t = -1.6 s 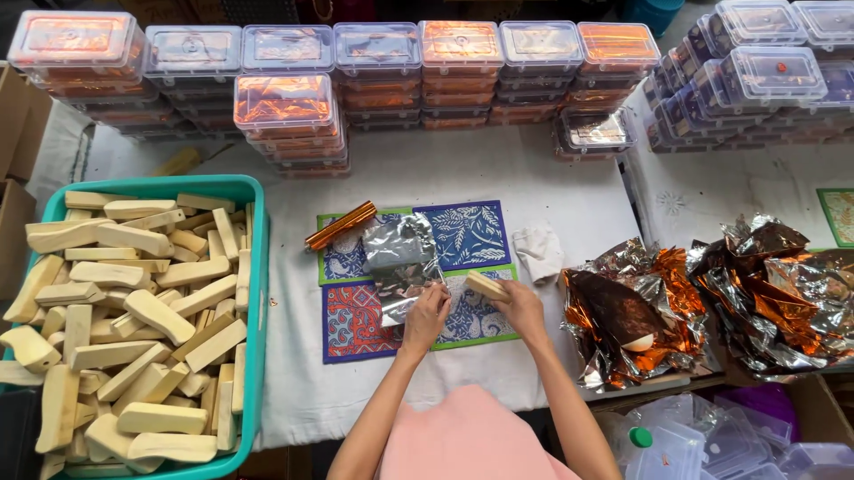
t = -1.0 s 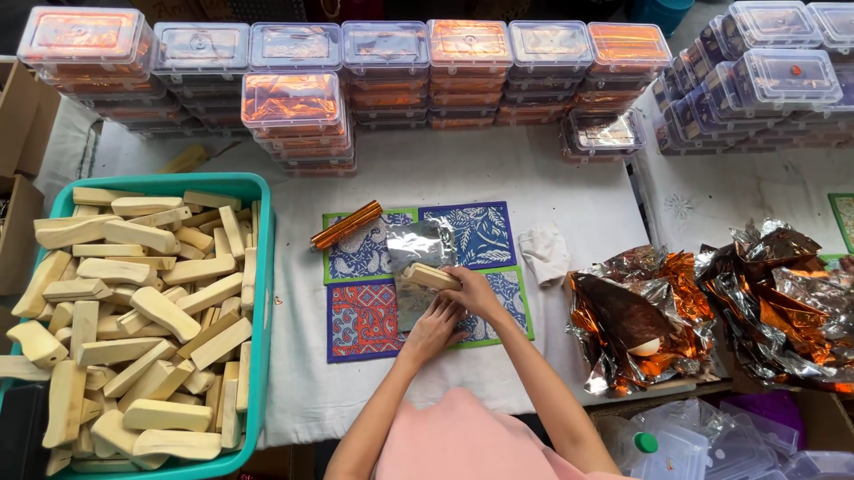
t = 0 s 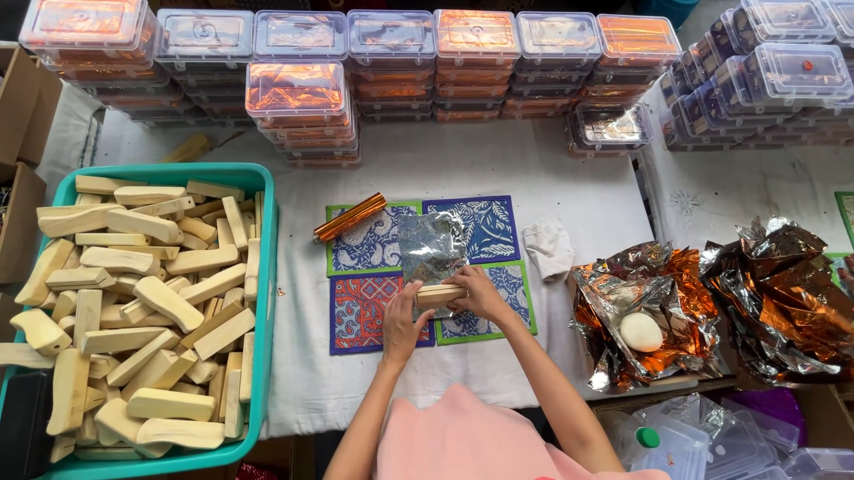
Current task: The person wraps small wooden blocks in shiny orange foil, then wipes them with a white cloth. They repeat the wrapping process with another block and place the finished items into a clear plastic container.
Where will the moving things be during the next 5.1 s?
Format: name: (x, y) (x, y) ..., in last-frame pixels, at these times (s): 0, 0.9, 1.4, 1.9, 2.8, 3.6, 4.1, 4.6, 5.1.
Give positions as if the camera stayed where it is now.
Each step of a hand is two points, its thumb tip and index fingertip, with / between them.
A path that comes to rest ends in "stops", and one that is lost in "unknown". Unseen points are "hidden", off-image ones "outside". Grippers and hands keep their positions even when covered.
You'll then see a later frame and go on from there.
left hand: (431, 311)/(415, 282) (427, 310)/(424, 279) (431, 313)/(424, 281) (438, 319)/(433, 315) (440, 313)/(435, 280) (432, 303)/(429, 281) (444, 313)/(439, 290) (434, 304)/(438, 284) (436, 292)/(438, 271)

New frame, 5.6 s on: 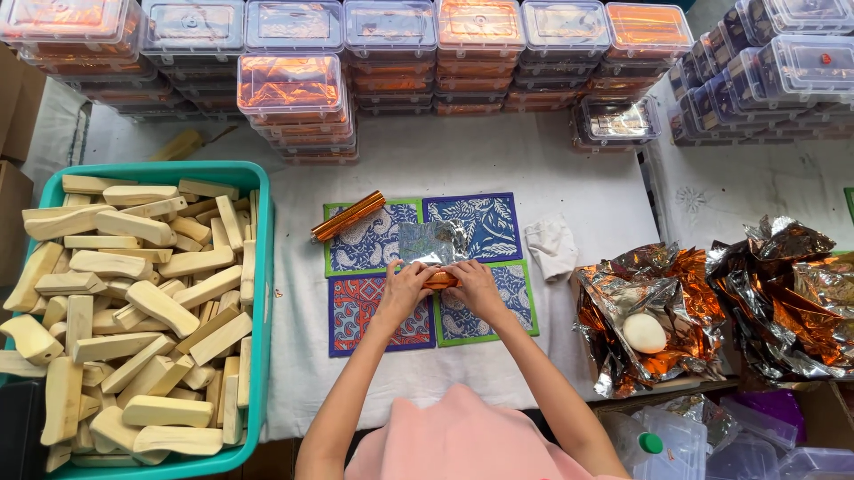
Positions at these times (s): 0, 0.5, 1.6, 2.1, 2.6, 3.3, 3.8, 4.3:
orange and silver foil sheet: (432, 253) (431, 260) (433, 263) (431, 269) (433, 269) (431, 266) (431, 271) (432, 277)
left hand: (431, 292)/(437, 268) (435, 297)/(426, 258) (428, 295)/(428, 272) (432, 299)/(428, 276) (429, 300)/(426, 275) (427, 289)/(422, 267) (425, 294)/(419, 268) (425, 295)/(415, 275)

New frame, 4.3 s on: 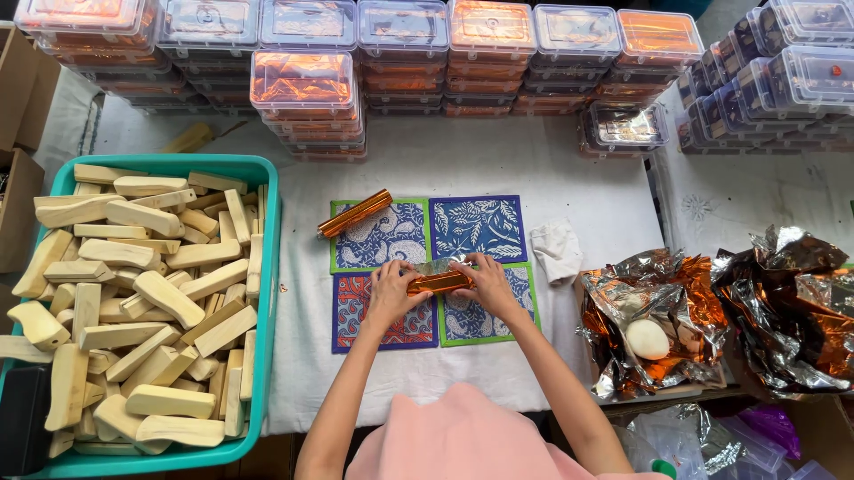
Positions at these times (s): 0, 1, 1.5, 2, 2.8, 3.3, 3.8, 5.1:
orange and silver foil sheet: (436, 279) (443, 277) (443, 278) (443, 278) (417, 272) (368, 232) (362, 225) (362, 226)
left hand: (429, 296)/(420, 277) (433, 294)/(433, 266) (438, 295)/(430, 269) (439, 292)/(430, 272) (414, 289)/(404, 266) (365, 241)/(334, 219) (346, 235)/(333, 226) (359, 267)/(348, 262)
right hand: (453, 295)/(451, 263) (455, 292)/(457, 259) (458, 291)/(454, 260) (459, 291)/(454, 256) (436, 280)/(432, 255) (388, 235)/(384, 213) (381, 221)/(384, 201) (425, 230)/(429, 221)

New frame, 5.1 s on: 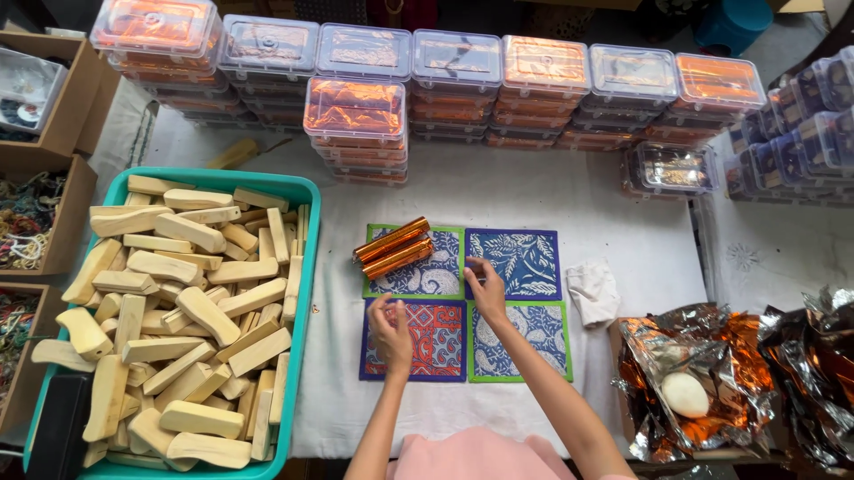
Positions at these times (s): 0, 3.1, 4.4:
clear plastic hinged container: hidden outside (498, 306)
left hand: (398, 301)/(388, 295) (498, 359)/(484, 323) (481, 326)/(485, 314)
right hand: (465, 266)/(468, 257) outside (504, 347)/(515, 321)

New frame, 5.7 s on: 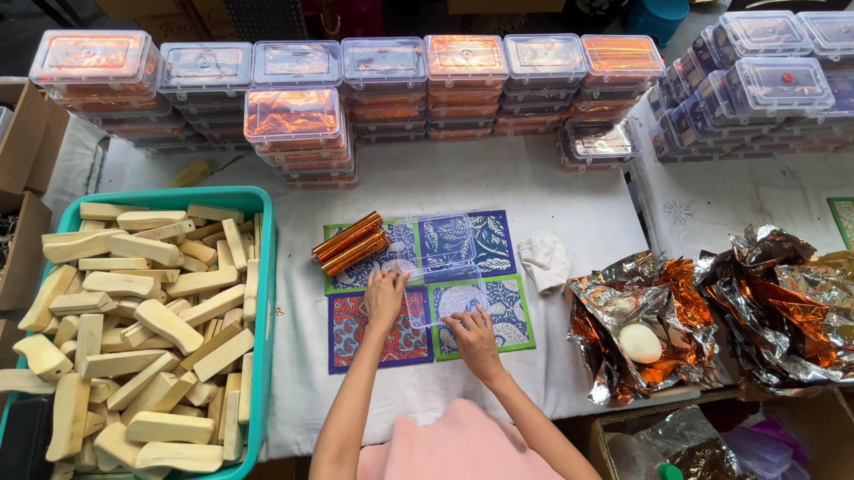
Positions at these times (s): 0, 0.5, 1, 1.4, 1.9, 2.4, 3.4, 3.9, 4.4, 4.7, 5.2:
white cloth: (543, 261) (539, 260) (492, 268) (445, 306) (432, 301) (418, 314) (421, 298) (422, 318) (436, 292) (416, 301) (446, 310)
left hand: (407, 273)/(391, 257) (418, 321)/(417, 309) (417, 324)/(417, 314) (419, 326)/(412, 310) (422, 326)/(406, 300) (426, 330)/(404, 299) stops
right hand: (455, 330)/(442, 317) (501, 286)/(515, 262) (508, 269)/(515, 248) (478, 286)/(471, 272) (455, 295)/(443, 284) (422, 314)/(417, 313) (430, 301)/(423, 289) (433, 318)/(431, 320) (441, 302)/(438, 288) (427, 311)/(416, 300) (453, 310)/(454, 302)

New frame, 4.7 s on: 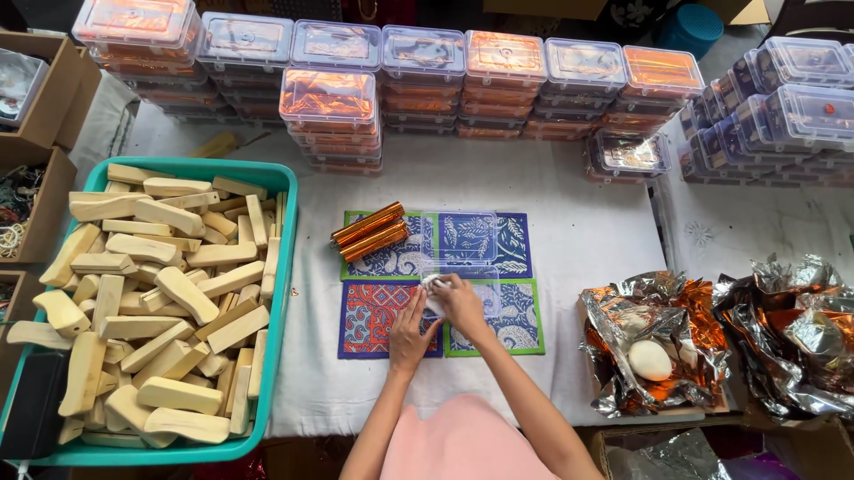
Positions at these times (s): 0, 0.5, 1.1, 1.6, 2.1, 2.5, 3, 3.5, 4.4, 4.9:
orange and silver foil sheet: (374, 241) (374, 241) (374, 241) (374, 241) (374, 241) (374, 241) (386, 232) (412, 240) (465, 291) (476, 300)
white cloth: (434, 291) (460, 303) (444, 292) (434, 304) (538, 248) (557, 253) stops
left hand: (442, 321)/(422, 289) (442, 322)/(423, 290) (441, 322)/(422, 290) (439, 322)/(421, 289) (440, 319)/(419, 288) (426, 295)/(406, 271) (380, 248)/(376, 221) (416, 257)/(398, 241) (461, 297)/(456, 284) (443, 289)/(441, 279)
right hand: (442, 302)/(432, 290) (467, 304)/(469, 296) (445, 299)/(437, 284) (449, 304)/(448, 301) (543, 252)/(547, 243) (490, 284)/(504, 263) (480, 296)/(480, 279) (464, 287)/(467, 268) (477, 288)/(472, 281) (486, 292)/(479, 286)

